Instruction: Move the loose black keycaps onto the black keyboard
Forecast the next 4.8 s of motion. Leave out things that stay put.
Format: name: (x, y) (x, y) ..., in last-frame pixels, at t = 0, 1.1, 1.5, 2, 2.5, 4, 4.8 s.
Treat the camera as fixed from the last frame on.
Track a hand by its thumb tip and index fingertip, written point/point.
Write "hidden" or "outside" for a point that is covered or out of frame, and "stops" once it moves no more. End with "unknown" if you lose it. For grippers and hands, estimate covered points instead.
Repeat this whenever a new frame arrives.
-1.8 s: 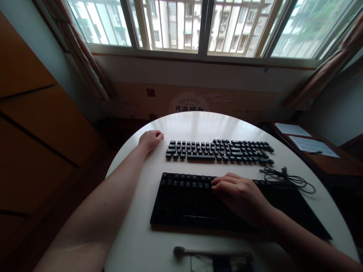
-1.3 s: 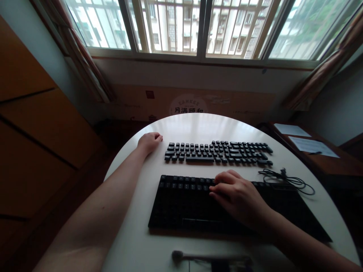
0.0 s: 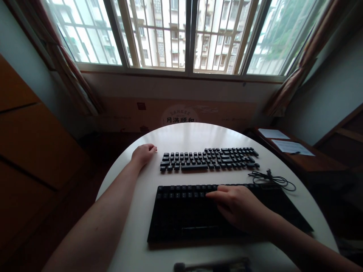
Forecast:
black keycap: (206, 150) (206, 150) (201, 144) (213, 182) (214, 192) (220, 186) hidden
left hand: (156, 149)/(156, 152) (155, 148)/(156, 151) (155, 148)/(156, 151) (156, 148)/(156, 151) (156, 148)/(156, 151) (215, 189)/(211, 186) (214, 190)/(210, 187)
right hand: (220, 201)/(207, 197) (205, 149)/(207, 148) (200, 143)/(203, 144) (218, 183)/(214, 182) (217, 195)/(213, 194) (222, 190)/(220, 193) (218, 149)/(215, 150)

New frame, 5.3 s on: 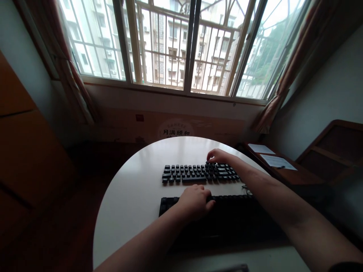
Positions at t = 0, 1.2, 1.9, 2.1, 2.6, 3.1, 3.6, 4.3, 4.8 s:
black keycap: (208, 162) (216, 199) (216, 199) (216, 199) (217, 199) (216, 199) hidden hidden hidden
left hand: (215, 203)/(210, 199) (211, 201)/(213, 198) (212, 204)/(214, 199) (212, 204)/(214, 200) (213, 204)/(214, 199) (212, 205)/(215, 199) (210, 205)/(222, 205) (211, 206)/(223, 206) (216, 219)/(224, 206)
right hand: (206, 160)/(206, 158) (222, 203)/(222, 207) (226, 205)/(224, 205) (224, 204)/(224, 207) (224, 205)/(225, 206) (223, 206)/(225, 208) (224, 208)/(226, 202) (223, 168)/(222, 169) (213, 160)/(212, 158)

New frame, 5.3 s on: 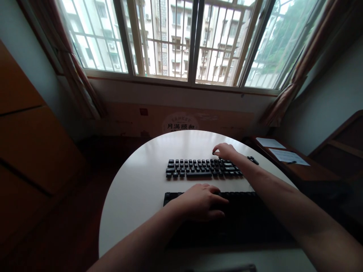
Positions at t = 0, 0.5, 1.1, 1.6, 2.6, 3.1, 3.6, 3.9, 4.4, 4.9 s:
black keycap: (214, 153) (238, 180) (231, 194) (229, 194) hidden hidden hidden hidden hidden hidden
black keycap: (221, 157) (221, 157) (221, 157) (221, 157) (221, 157) (221, 157) (221, 157) (220, 157) (242, 184) (240, 197)
left hand: (224, 218)/(229, 203) (220, 212)/(228, 204) (221, 206)/(229, 203) (219, 202)/(226, 195) (230, 219)/(237, 200) (231, 219)/(235, 202) (232, 219)/(234, 201) (232, 219)/(234, 201) (227, 209)/(228, 204) (223, 207)/(230, 194)
right hand: (214, 152)/(214, 151) (240, 183)/(235, 180) (238, 201)/(233, 203) (236, 201)/(231, 202) (241, 202)/(237, 197) (230, 157)/(224, 157) (219, 155)/(219, 153) (218, 155)/(218, 153) (242, 184)/(238, 182) (243, 201)/(237, 197)

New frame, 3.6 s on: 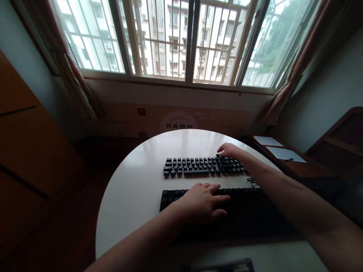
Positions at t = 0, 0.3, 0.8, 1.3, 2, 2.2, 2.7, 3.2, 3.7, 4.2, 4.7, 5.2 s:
black keycap: (218, 155) (218, 156) (239, 180) (237, 193) (236, 195) (237, 193) hidden hidden hidden hidden hidden hidden
black keycap: (223, 155) (223, 155) (223, 155) (223, 155) (223, 155) (223, 155) (223, 155) (223, 155) (223, 155) (223, 155) (222, 154) (218, 141)
left hand: (229, 216)/(231, 198) (229, 215)/(231, 198) (224, 206)/(225, 201) (220, 204)/(227, 191) (226, 213)/(234, 196) (228, 214)/(235, 196) (231, 213)/(234, 197) (235, 205)/(236, 199) (227, 198)/(234, 198) (223, 197)/(232, 200) stops
right hand: (217, 154)/(217, 151) (215, 154)/(216, 152) (239, 181)/(234, 179) (240, 198)/(234, 194) (237, 198)/(233, 197) (238, 198)/(236, 196) (251, 185)/(250, 187) (253, 176)/(251, 177) (240, 160)/(237, 159) (223, 151)/(224, 150) (221, 154)/(221, 152) (217, 142)/(216, 142)

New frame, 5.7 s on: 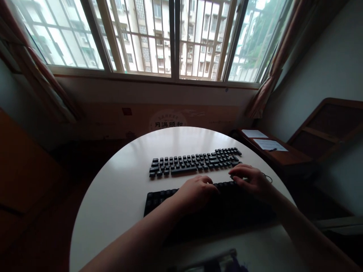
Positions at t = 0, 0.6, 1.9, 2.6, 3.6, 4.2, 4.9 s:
black keycap: (233, 177) (224, 187) hidden hidden hidden hidden hidden
left hand: (211, 192)/(219, 194) (212, 192)/(220, 193) (222, 206)/(229, 189) (228, 203)/(231, 188) (227, 206)/(229, 189) (228, 209)/(227, 191) (226, 209)/(227, 191)
right hand: (234, 177)/(229, 175) (227, 192)/(224, 191) (231, 185)/(226, 180) (237, 168)/(234, 167) (225, 148)/(222, 148) (215, 147)/(215, 146) (210, 145)/(212, 144)

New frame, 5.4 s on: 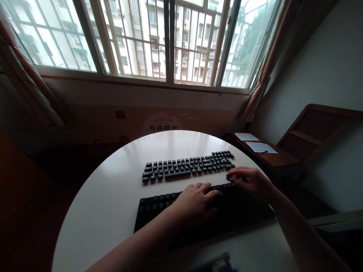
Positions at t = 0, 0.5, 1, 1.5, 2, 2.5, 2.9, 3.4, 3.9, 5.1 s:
black keycap: (229, 178) (232, 186) (228, 188) (228, 187) (228, 188) (228, 188) (228, 189) hidden hidden hidden
right hand: (231, 179)/(227, 175) (234, 189)/(229, 186) (230, 193)/(225, 190) (231, 190)/(226, 189) (231, 192)/(226, 191) (231, 192)/(226, 191) (230, 193)/(225, 192) (238, 179)/(230, 177) (229, 187)/(225, 169) (217, 150)/(215, 149)

